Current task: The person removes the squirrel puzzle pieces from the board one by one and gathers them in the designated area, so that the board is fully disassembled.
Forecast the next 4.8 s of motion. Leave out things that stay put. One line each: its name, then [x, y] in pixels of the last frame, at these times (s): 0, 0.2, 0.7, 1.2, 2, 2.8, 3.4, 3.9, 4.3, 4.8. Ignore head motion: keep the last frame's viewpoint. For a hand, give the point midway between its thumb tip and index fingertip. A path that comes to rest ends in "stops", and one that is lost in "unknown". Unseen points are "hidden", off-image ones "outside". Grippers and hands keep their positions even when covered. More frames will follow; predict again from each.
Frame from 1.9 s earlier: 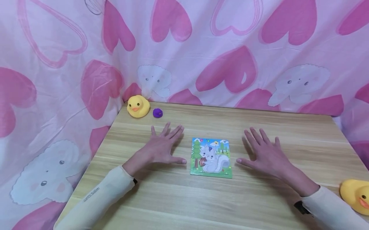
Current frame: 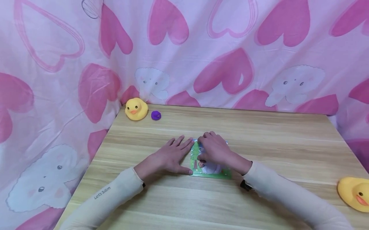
puzzle corner piece with treetop and sky: [199, 147] [199, 147] [201, 147] [200, 147] [200, 146] [210, 135] [236, 128] stops
right hand: [199, 152] [199, 152] [200, 152] [200, 151] [199, 148] [212, 135] [238, 127] [236, 129] [230, 127] [213, 145]

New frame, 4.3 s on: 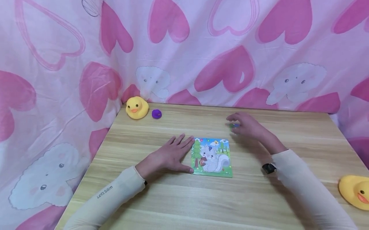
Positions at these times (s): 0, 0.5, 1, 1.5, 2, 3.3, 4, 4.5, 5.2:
puzzle edge piece with blue sky: [211, 146] [211, 146] [212, 145] [211, 145] [210, 144] [239, 128] [246, 128] stops
right hand: [230, 126] [214, 144] [211, 148] [211, 148] [211, 147] [243, 130] [251, 129] [250, 129] [230, 145]

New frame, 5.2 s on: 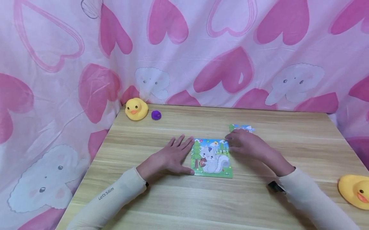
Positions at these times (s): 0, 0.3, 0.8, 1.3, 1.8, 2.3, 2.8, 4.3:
puzzle corner piece with small trees: [223, 147] [223, 147] [223, 147] [223, 146] [223, 146] [221, 147] [226, 143] [260, 131]
right hand: [230, 146] [224, 150] [222, 150] [222, 149] [222, 149] [223, 149] [229, 143] [264, 131]

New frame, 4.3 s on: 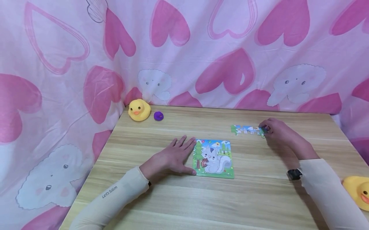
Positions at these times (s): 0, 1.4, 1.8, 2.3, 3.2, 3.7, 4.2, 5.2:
puzzle edge piece with tree and squirrel cheek: [202, 158] [202, 158] [202, 158] [202, 157] [202, 156] [202, 155] [203, 153] [237, 138]
right hand: [266, 131] [214, 148] [203, 156] [201, 159] [201, 158] [201, 158] [203, 156] [237, 139]

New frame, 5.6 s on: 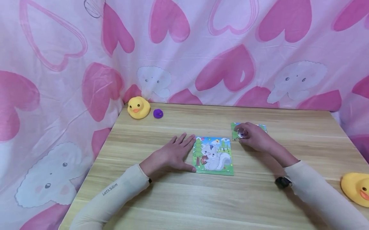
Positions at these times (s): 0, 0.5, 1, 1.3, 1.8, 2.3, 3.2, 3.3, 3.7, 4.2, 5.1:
puzzle center piece with squirrel face: [213, 155] [213, 155] [213, 155] [213, 155] [213, 155] [214, 154] [214, 153] [217, 152] [234, 143] [250, 138] [250, 137]
right hand: [238, 136] [238, 135] [225, 145] [216, 152] [212, 154] [213, 153] [216, 151] [218, 150] [237, 142] [253, 137] [254, 135]

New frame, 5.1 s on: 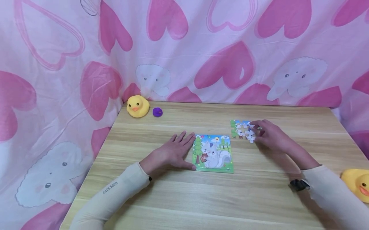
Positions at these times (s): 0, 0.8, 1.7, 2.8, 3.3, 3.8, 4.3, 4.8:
puzzle edge piece with squirrel tail: [225, 154] [225, 154] [224, 154] [222, 152] [225, 149] [248, 136] [266, 136] [264, 138]
right hand: [254, 132] [236, 145] [220, 156] [221, 154] [225, 150] [251, 138] [268, 138] [266, 138]

